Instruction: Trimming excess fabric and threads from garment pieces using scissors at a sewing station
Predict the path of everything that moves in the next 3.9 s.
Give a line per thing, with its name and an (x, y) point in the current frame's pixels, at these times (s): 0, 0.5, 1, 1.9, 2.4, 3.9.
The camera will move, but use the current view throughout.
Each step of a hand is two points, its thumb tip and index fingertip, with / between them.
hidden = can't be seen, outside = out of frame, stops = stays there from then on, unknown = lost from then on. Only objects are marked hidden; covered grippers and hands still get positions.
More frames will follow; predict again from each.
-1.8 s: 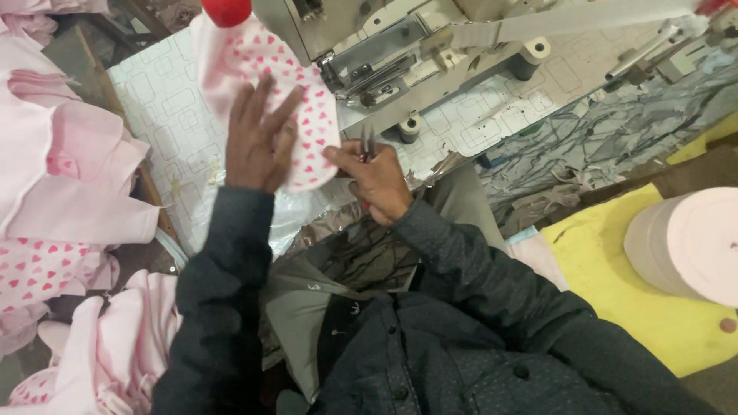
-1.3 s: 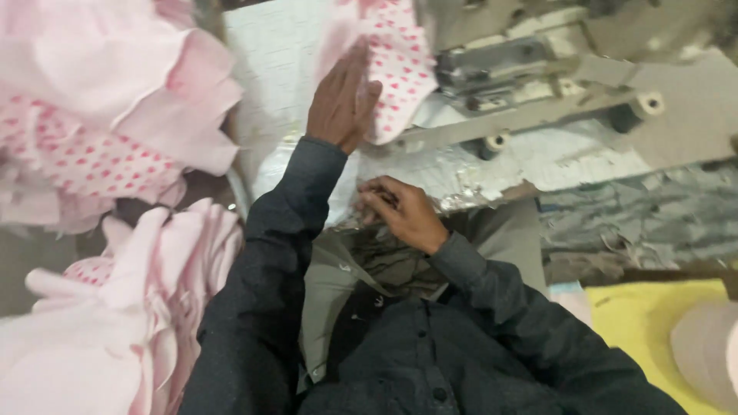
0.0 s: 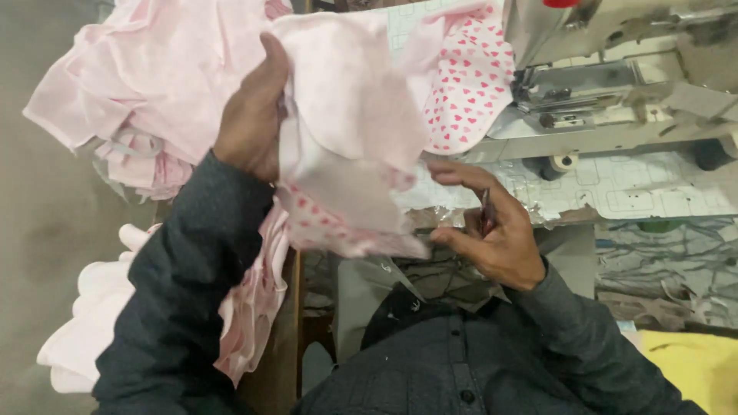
red-handled thread snips: (487, 210) (448, 199) (557, 221) (576, 176) (545, 162) (487, 214)
pink heart-print garment piece: (346, 138) (411, 202) (488, 263) (450, 203) (427, 159) (469, 128)
left hand: (275, 43)/(324, 40) (398, 196)/(401, 170) (476, 116)/(476, 79) (438, 135)/(424, 142) (512, 148)/(514, 124) (513, 151)/(546, 122)
right hand: (436, 229)/(441, 183) (424, 199)/(431, 176) (520, 218)/(510, 223) (537, 176)/(535, 169) (511, 151)/(513, 165) (462, 195)/(472, 206)

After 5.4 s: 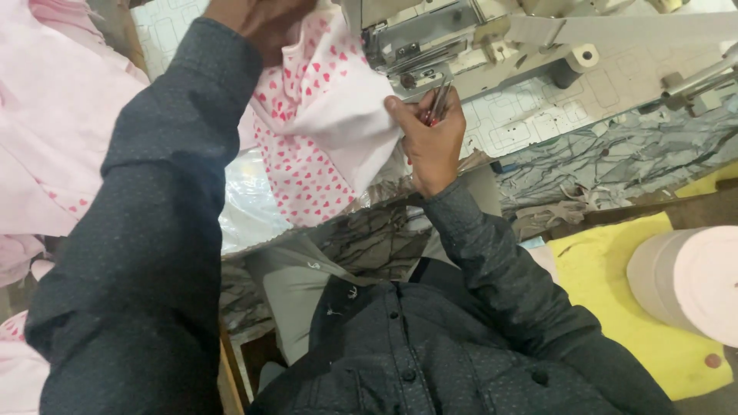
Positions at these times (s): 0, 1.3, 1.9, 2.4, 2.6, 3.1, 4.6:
red-handled thread snips: (437, 106) (330, 181) (299, 187) (283, 204) (282, 207) (277, 189) hidden
pink heart-print garment piece: (309, 25) (174, 179) (166, 183) (173, 173) (176, 175) (186, 196) outside
left hand: (283, 91)/(272, 84) (290, 204)/(296, 202) (283, 209)/(280, 206) (268, 216)/(258, 201) (277, 219)/(265, 201) (306, 265)/(292, 256) outside
right hand: (396, 100)/(422, 103) (336, 179)/(321, 176) (309, 180)/(303, 177) (284, 226)/(282, 196) (279, 225)/(277, 199) (273, 215)/(268, 182) unknown

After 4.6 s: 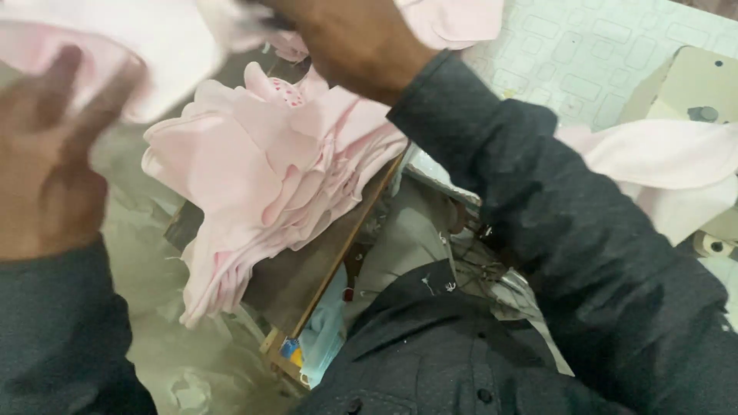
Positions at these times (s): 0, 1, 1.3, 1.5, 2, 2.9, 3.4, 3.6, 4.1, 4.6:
red-handled thread snips: hidden (473, 275) (630, 316) outside (734, 237) outside (726, 270) (737, 271) outside outside
pink heart-print garment piece: (133, 48) (461, 124) stops
pink heart-print garment piece: (657, 173) (657, 173) (618, 177) (610, 170) (620, 205) (635, 207) (665, 202) (677, 196) (687, 164) (680, 160)
left hand: (79, 134)/(138, 78) (370, 206)/(394, 204) (521, 209)/(561, 215) (516, 198)/(542, 201) (506, 256)/(504, 238) (479, 243)/(473, 244) (472, 202)/(511, 215) (481, 192)/(536, 201) (521, 172)/(559, 181) (526, 174)/(548, 180)

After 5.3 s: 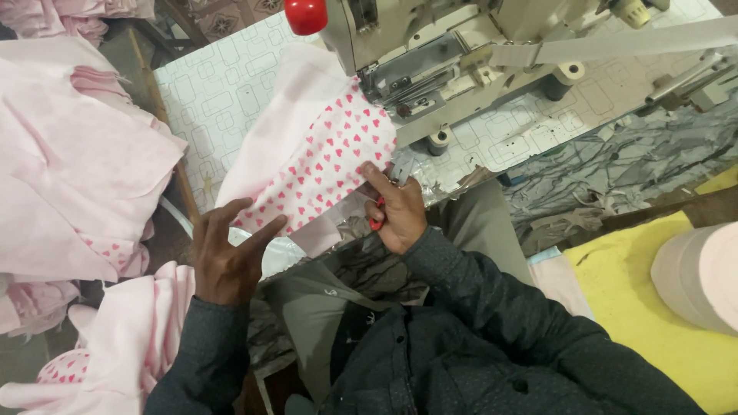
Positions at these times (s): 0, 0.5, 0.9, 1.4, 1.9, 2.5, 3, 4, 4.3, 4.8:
red-handled thread snips: (389, 190) (419, 148) (433, 137) (430, 123) (413, 154) (396, 185) (412, 177) (430, 136) (457, 163) (428, 153)
pink heart-print garment piece: (309, 150) (332, 158) (332, 145) (332, 143) (331, 180) (331, 176) (343, 182) (349, 141) (347, 150) (351, 158)
left hand: (265, 227)/(282, 219) (349, 247)/(368, 238) (395, 191)/(402, 184) (366, 216)/(341, 215) (403, 281)/(373, 286) (399, 264)/(382, 252) (367, 155)/(373, 120) (329, 150)/(309, 143) (367, 247)/(364, 234) (316, 184)/(314, 177)
right hand: (362, 165)/(372, 173) (377, 142)/(389, 144) (386, 141)/(415, 138) (391, 121)/(418, 127) (373, 200)/(359, 192) (367, 201)/(380, 193) (383, 185)/(376, 183) (389, 130)/(394, 129) (432, 153)/(424, 153) (400, 161)/(398, 151)

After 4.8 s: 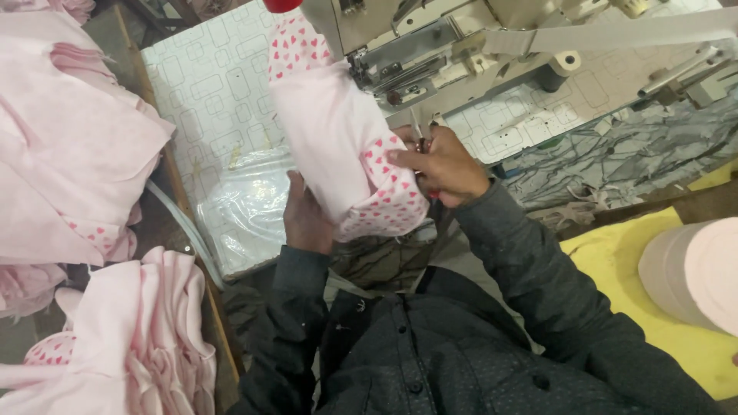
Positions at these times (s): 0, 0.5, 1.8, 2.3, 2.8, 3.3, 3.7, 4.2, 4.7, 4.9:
red-handled thread snips: (422, 141) (452, 138) (404, 151) (421, 122) (394, 138) (373, 180) (355, 228) (380, 235) (390, 205) (453, 192)
pink heart-print garment piece: (344, 144) (349, 150) (334, 96) (316, 103) (325, 88) (305, 51) (291, 58) stops
pink heart-print garment piece: hidden hidden hidden hidden hidden hidden (24, 173) (76, 139) (329, 246) (360, 240)
left hand: (307, 170)/(306, 162) (348, 192)/(346, 169) (360, 157)/(376, 100) (366, 149)/(348, 104) (324, 108)/(340, 85) (316, 59)/(307, 36) (203, 219)/(213, 206) (20, 98)/(12, 90) (335, 216)/(322, 211) (327, 213)/(324, 216)
right hand: (393, 148)/(391, 138) (414, 147)/(416, 145) (375, 150)/(377, 152) (386, 120)/(387, 125) (355, 134)/(355, 134) (345, 182)/(343, 196) (336, 239)/(337, 246) (356, 247)/(355, 253) (355, 214)/(346, 202) (404, 199)/(402, 188)

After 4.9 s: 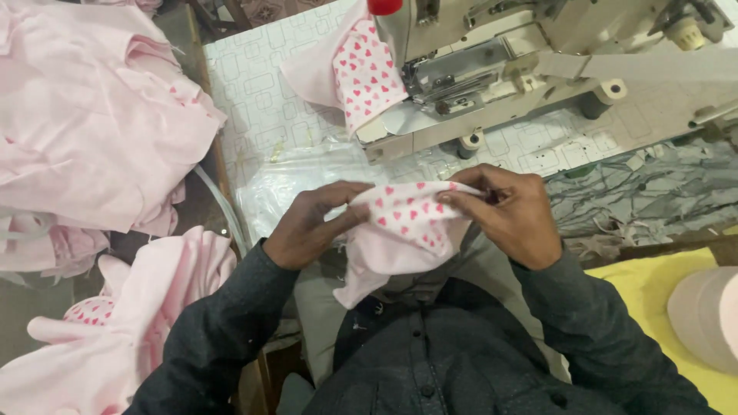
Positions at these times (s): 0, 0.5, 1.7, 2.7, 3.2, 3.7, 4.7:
red-handled thread snips: (490, 196) (463, 141) (465, 146) (435, 179) (469, 137) (441, 166) (384, 167)
pink heart-print garment piece: (352, 71) (352, 71) (352, 71) (352, 71) (352, 71) (331, 56) (264, 176)
pink heart-print garment piece: (398, 231) (364, 159) (373, 136) (367, 139) (375, 140) (376, 136) (390, 145)
left hand: (367, 205)/(363, 208) (378, 78)/(370, 69) (383, 69)/(384, 57) (403, 167)/(418, 102) (388, 142)/(375, 101) (313, 71)/(324, 64) (350, 201)/(357, 195)
right hand: (442, 198)/(442, 188) (424, 135)/(427, 141) (430, 145)/(433, 145) (413, 167)/(408, 179) (435, 130)/(449, 134) (406, 169)/(434, 155) (390, 166)/(375, 156)

